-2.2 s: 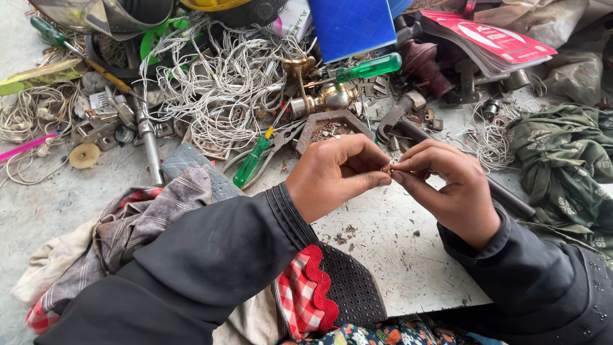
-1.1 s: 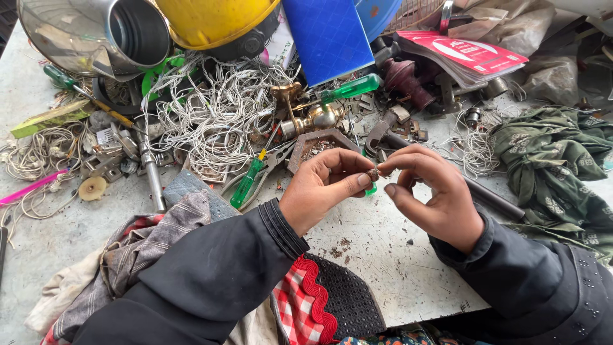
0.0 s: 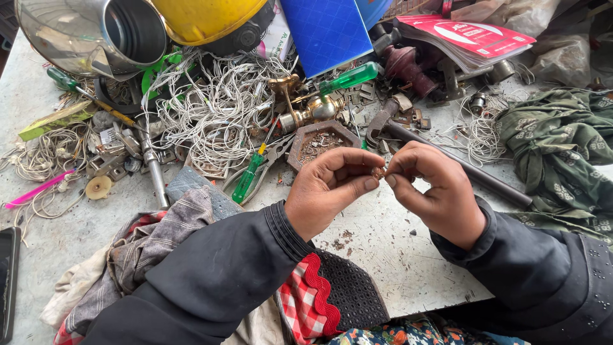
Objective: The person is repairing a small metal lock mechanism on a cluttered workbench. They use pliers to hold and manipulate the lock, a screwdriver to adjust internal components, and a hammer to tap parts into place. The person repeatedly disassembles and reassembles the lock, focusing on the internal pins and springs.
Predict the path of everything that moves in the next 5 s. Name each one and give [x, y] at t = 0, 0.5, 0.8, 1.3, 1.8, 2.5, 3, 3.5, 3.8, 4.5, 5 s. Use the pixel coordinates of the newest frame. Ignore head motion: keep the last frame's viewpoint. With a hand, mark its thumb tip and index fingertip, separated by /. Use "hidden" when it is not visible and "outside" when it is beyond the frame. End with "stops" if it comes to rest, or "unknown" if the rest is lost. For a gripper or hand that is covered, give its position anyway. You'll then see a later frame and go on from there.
small brass lock part: [380, 172] [375, 168] [374, 170] [370, 174] [374, 168] [378, 170] [377, 170] [350, 159] [346, 158] [338, 149] [330, 149]
left hand: [372, 184]/[379, 161] [371, 181]/[371, 147] [369, 184]/[368, 163] [368, 184]/[372, 164] [364, 180]/[372, 155] [365, 176]/[370, 163] [362, 178]/[366, 166] [340, 160]/[337, 152] [333, 157]/[332, 152] [322, 149]/[324, 139] [305, 132]/[311, 116]
right hand: [391, 180]/[390, 171] [385, 176]/[378, 158] [385, 175]/[380, 165] [383, 174]/[374, 172] [383, 173]/[376, 169] [381, 179]/[381, 165] [379, 185]/[377, 164] [386, 183]/[380, 163] [383, 174]/[379, 156] [393, 133]/[389, 115] [379, 143]/[376, 124]

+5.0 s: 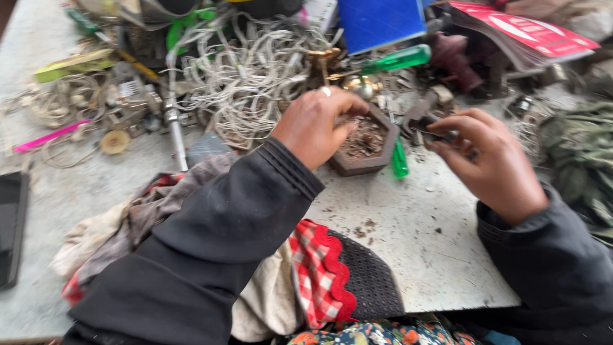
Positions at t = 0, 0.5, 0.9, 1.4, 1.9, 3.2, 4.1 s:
long screwdriver with green handle and yellow-taped shaft: [125, 56] [125, 57] [119, 56] [54, 46] outside [330, 53] [316, 15]
small brass lock part: [370, 142] [370, 142] [370, 142] [370, 142] [370, 142] [370, 142] [346, 132]
left hand: [353, 124]/[363, 107] [153, 70]/[150, 63] [158, 59]/[129, 60] [36, 22]/[48, 21] [162, 6]/outside [358, 123]/[367, 83] [334, 91]/[333, 54]
right hand: [433, 148]/[433, 127] [437, 142]/[435, 123] [429, 139]/[428, 121] [429, 137]/[430, 121] [435, 156]/[434, 135] [378, 166]/[378, 139] [342, 132]/[342, 118]

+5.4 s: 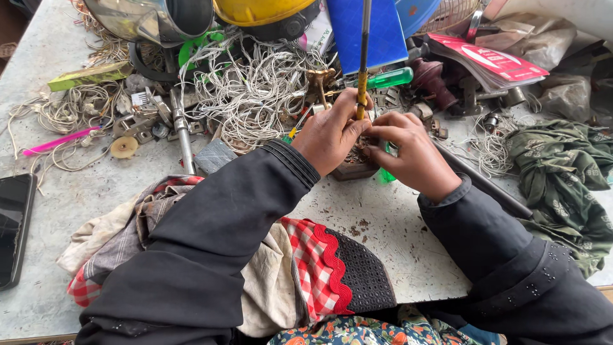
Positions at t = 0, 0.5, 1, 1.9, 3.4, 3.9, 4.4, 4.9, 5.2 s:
long screwdriver with green handle and yellow-taped shaft: [363, 75] [354, 66] [353, 68] [365, 75] [369, 89] [362, 80] [362, 83] [372, 79] [397, 85]
small brass lock part: [363, 149] hidden hidden hidden hidden hidden hidden hidden [364, 132]
left hand: [366, 123]/[364, 101] [364, 113]/[362, 93] [363, 117]/[360, 95] [369, 124]/[365, 101] [371, 130]/[373, 109] [369, 129]/[367, 106] [364, 131]/[363, 106] [367, 127]/[367, 97] [368, 137]/[371, 120]
right hand: [370, 151]/[368, 133] [364, 147]/[368, 132] [362, 149]/[367, 135] [360, 150]/[367, 136] [367, 151]/[370, 138] [368, 151]/[369, 139] [373, 126]/[370, 98] [363, 112]/[361, 85] [379, 112]/[378, 98]

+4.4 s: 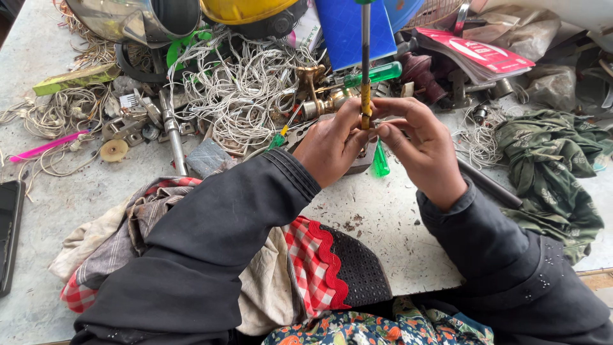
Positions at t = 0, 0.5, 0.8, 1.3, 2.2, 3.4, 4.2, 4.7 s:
long screwdriver with green handle and yellow-taped shaft: [366, 86] [376, 82] [401, 87] [435, 80] [437, 82] [442, 87] [441, 91] [431, 94]
small brass lock part: hidden hidden [368, 132] [367, 140] [365, 133] [365, 136] [367, 142] [363, 145]
left hand: [369, 134]/[368, 109] [371, 129]/[370, 99] [372, 139]/[375, 122] [367, 143]/[371, 134] [367, 143]/[370, 128] [361, 136]/[372, 126] [366, 142]/[370, 136] [363, 144]/[367, 136]
right hand: [378, 128]/[375, 101] [368, 115]/[366, 88] [384, 114]/[382, 101] [408, 107]/[407, 94] [408, 106]/[407, 94] [412, 109]/[411, 96] [412, 114]/[410, 101] [403, 116]/[402, 105]

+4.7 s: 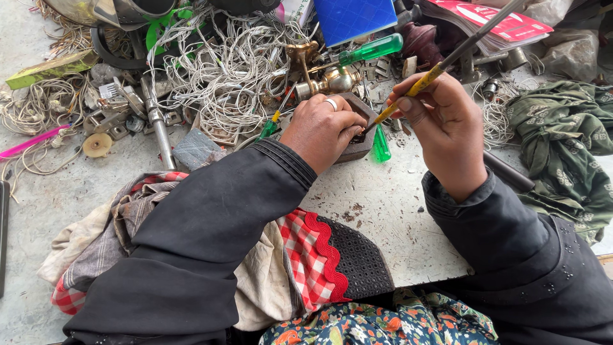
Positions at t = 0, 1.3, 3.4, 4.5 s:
long screwdriver with green handle and yellow-taped shaft: [436, 71] [487, 19] [430, 122] [332, 50]
left hand: [359, 133]/[363, 124] [515, 29]/outside [473, 98]/[471, 113] outside
right hand: [403, 100]/[400, 86] [430, 128]/[440, 95] outside [390, 146]/[377, 124]

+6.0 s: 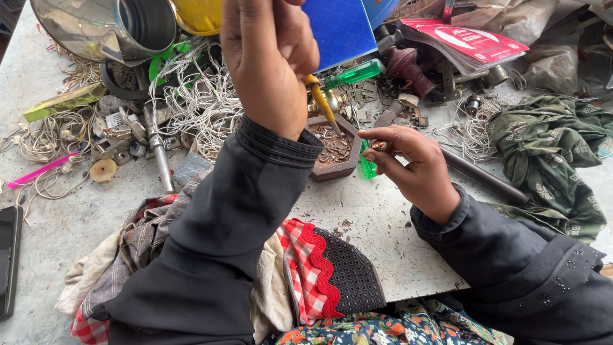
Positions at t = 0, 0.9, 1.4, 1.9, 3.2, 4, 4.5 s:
long screwdriver with green handle and yellow-taped shaft: [308, 79] [319, 88] [325, 99] [316, 98] [298, 85] [312, 97] [319, 101]
small brass lock part: [379, 146] [370, 153] [366, 161] [362, 159] hidden [342, 154] [346, 156]
left hand: outside/[284, 24] outside/[287, 28] [251, 2]/[303, 35] [250, 3]/[293, 39] outside/[248, 46] [263, 15]/[290, 40] [280, 16]/[314, 35]
right hand: [367, 154]/[361, 133] [360, 163]/[366, 169] [359, 172]/[364, 181] [356, 168]/[358, 180] [346, 170]/[335, 155] [340, 162]/[342, 147] [350, 160]/[345, 150]

